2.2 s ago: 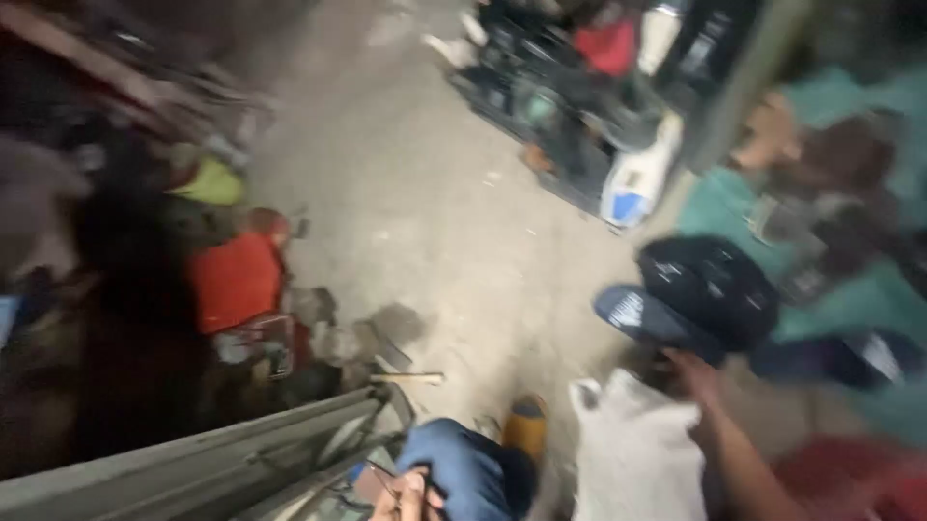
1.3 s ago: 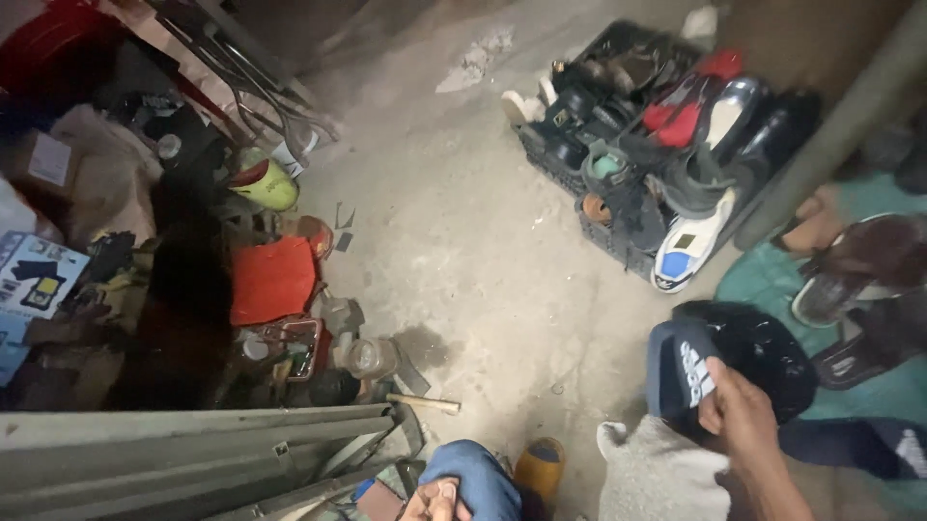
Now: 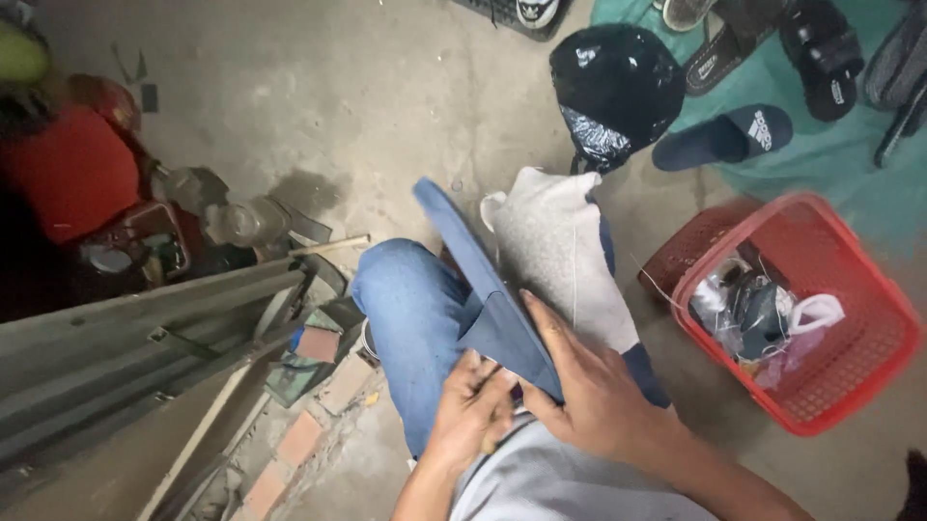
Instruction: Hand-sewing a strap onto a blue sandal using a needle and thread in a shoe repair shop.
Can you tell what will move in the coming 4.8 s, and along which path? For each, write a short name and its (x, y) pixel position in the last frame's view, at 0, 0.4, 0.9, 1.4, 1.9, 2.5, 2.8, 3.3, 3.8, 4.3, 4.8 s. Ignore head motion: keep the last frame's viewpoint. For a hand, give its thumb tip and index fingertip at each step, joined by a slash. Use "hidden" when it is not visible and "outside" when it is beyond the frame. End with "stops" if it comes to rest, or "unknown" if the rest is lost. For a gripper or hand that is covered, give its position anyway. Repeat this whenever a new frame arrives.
blue slide sandal: (490, 294) (467, 308) (489, 313) (486, 302) (480, 301) (493, 302) (495, 300) (500, 294) (493, 291) (491, 301) (513, 297)
wooden-handled sewing awl: (492, 417) (426, 352) (453, 333) (460, 323) (457, 331) (467, 323) (471, 324) (487, 313) (488, 304) (464, 310) (455, 306)
white sewing thread: (575, 275) (575, 275) (575, 275) (575, 275) (575, 275) (575, 275) (575, 275) (575, 275) (575, 275) (575, 275) (657, 300)
left hand: (509, 372)/(501, 375) (431, 374)/(430, 335) (450, 369)/(452, 333) (440, 356)/(460, 327) (437, 362)/(452, 336) (444, 355)/(465, 324) (438, 362)/(470, 321) (461, 343)/(495, 305) (467, 320)/(494, 301) (447, 319)/(473, 307) (555, 359)/(557, 347)
right hand: (521, 382)/(532, 299) (477, 397)/(496, 319) (518, 412)/(523, 320) (486, 390)/(518, 307) (494, 384)/(516, 314) (509, 382)/(527, 309) (508, 382)/(524, 310) (516, 377)/(530, 305) (515, 373)/(522, 311) (474, 408)/(508, 334) (836, 214)/(792, 269)

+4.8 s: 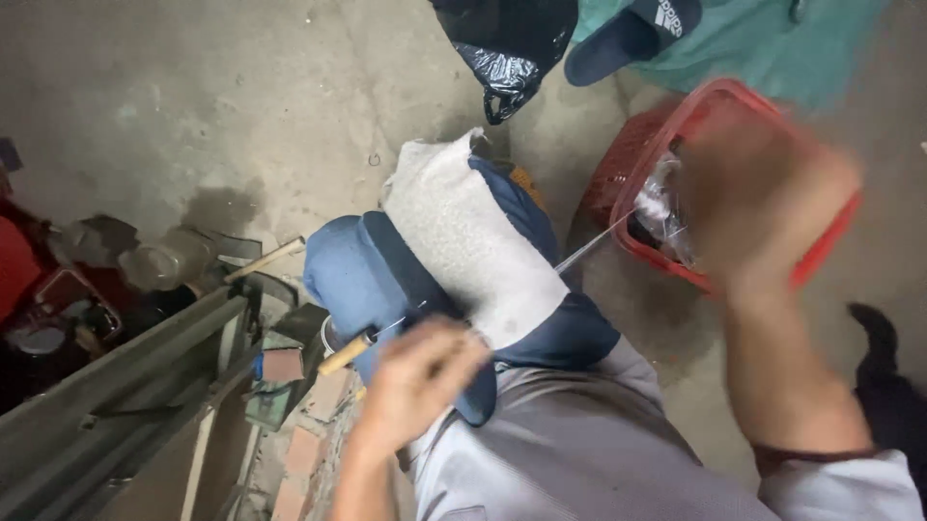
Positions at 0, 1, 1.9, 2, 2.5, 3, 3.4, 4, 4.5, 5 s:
blue slide sandal: (423, 304) (370, 336) (394, 336) (407, 328) (427, 314) (426, 314) (438, 308) stops
wooden-handled sewing awl: (359, 344) (359, 344) (359, 344) (359, 344) (363, 339) (298, 380) (331, 384) (306, 390) (238, 481) (325, 519)
white sewing thread: (587, 249) (410, 348) (409, 284) (420, 279) (433, 288) (377, 331) (445, 295) (377, 339) (361, 358) (448, 294)
left hand: (482, 357)/(483, 342) (336, 347)/(341, 324) (331, 274)/(329, 252) (359, 282)/(342, 254) (396, 346)/(388, 332) (355, 372)/(315, 378) (377, 369)/(344, 335) (331, 379)/(342, 406) (246, 496)/(267, 515) (422, 434)/(424, 425)
right hand: (727, 131)/(695, 201) (452, 357)/(433, 340) (515, 373)/(499, 384) (478, 337)/(461, 331) (444, 324)/(422, 304) (433, 332)/(383, 312) (516, 282)/(542, 291) (440, 381)/(439, 293) (445, 348)/(461, 324) (621, 263)/(643, 286)

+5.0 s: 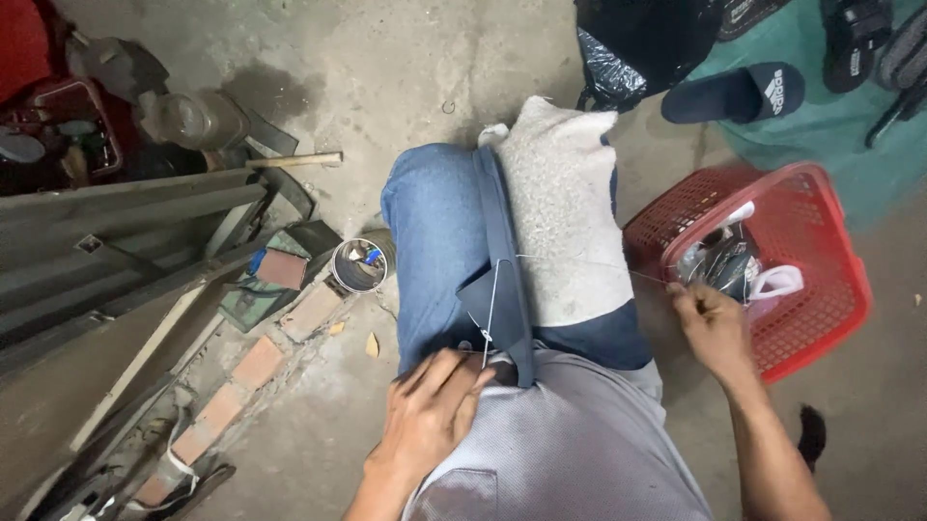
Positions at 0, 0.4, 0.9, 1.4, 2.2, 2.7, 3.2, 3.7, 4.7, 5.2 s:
wooden-handled sewing awl: (376, 421) (463, 483) hidden hidden (479, 289) (471, 263) (482, 264) (492, 256) (487, 258) (482, 271)
white sewing thread: (519, 258) (502, 268) (506, 294) (505, 292) (505, 261) (519, 253) (519, 253) (519, 253) (530, 251) (534, 259)
left hand: (484, 375)/(482, 368) (468, 422)/(462, 405) (497, 422)/(491, 419) (479, 457)/(472, 452) (450, 331)/(468, 298) (443, 310)/(466, 275) (442, 318)/(479, 275) (433, 301)/(485, 273) (460, 274)/(467, 269) (461, 289)/(462, 283)
right hand: (678, 292)/(692, 319) (589, 290)/(585, 271) (543, 347)/(573, 374) (524, 405)/(530, 370) (507, 334)/(535, 284) (501, 312)/(528, 265) (489, 326)/(527, 264) (497, 316)/(529, 269) (675, 200)/(701, 172) (556, 318)/(551, 309)

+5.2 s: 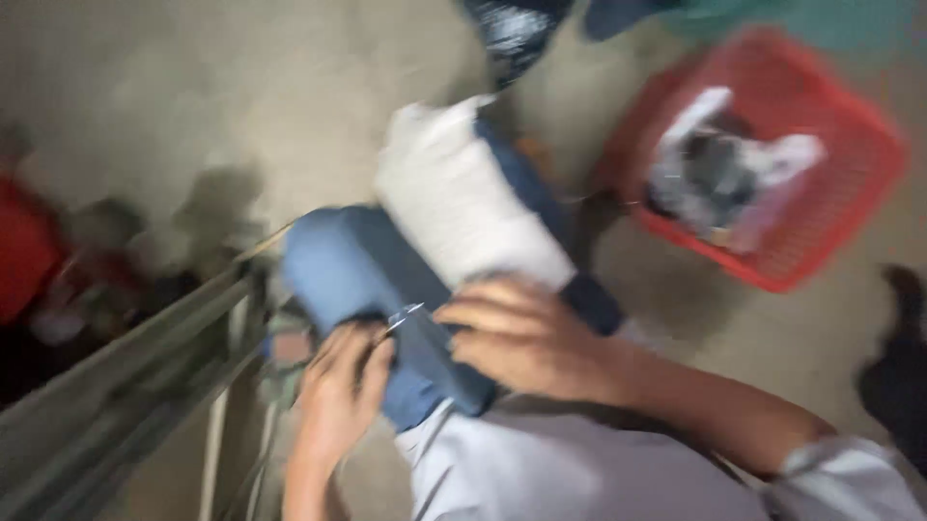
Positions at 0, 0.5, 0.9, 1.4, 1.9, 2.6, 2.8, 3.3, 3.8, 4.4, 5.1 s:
blue slide sandal: (416, 314) (403, 243) (413, 265) (429, 300) (419, 295) (427, 293) (429, 287) (430, 299) (430, 299) (423, 282) (423, 279)
wooden-handled sewing awl: (388, 327) (364, 350) (347, 366) (329, 384) (369, 341) (407, 317) (377, 332) (407, 462) (348, 398) (412, 338) (420, 327)
white sewing thread: (416, 308) (595, 203) (511, 254) (394, 326) (394, 309) (437, 305) (424, 299) (454, 294) (446, 312) (450, 299) (450, 299)
right hand: (460, 357)/(457, 347) (437, 300)/(423, 290) (453, 310)/(452, 306) (458, 295)/(437, 288) (452, 457)/(452, 442) (486, 389)/(460, 343) (492, 391)/(472, 330) (611, 259)/(652, 290) (557, 284)/(570, 266) (444, 372)/(465, 305) (451, 356)/(466, 307)

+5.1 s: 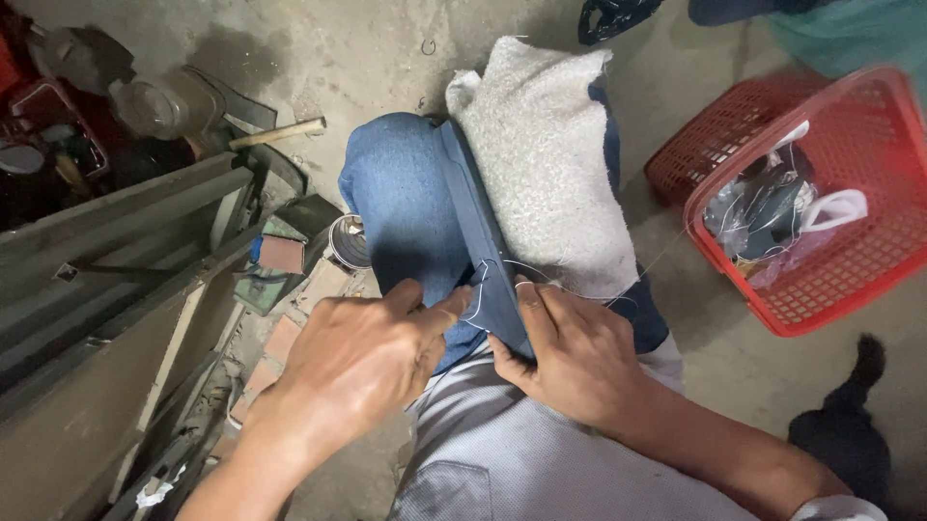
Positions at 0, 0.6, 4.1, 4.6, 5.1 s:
blue slide sandal: (482, 243) (484, 236) (461, 255) stops
wooden-handled sewing awl: (463, 294) (480, 280) hidden hidden hidden
left hand: (436, 332)/(468, 292) (443, 309)/(491, 281) unknown
right hand: (489, 333)/(521, 287) (503, 324)/(527, 280) (797, 430)/(789, 430) (747, 408)/(751, 410) (754, 351)/(760, 337)

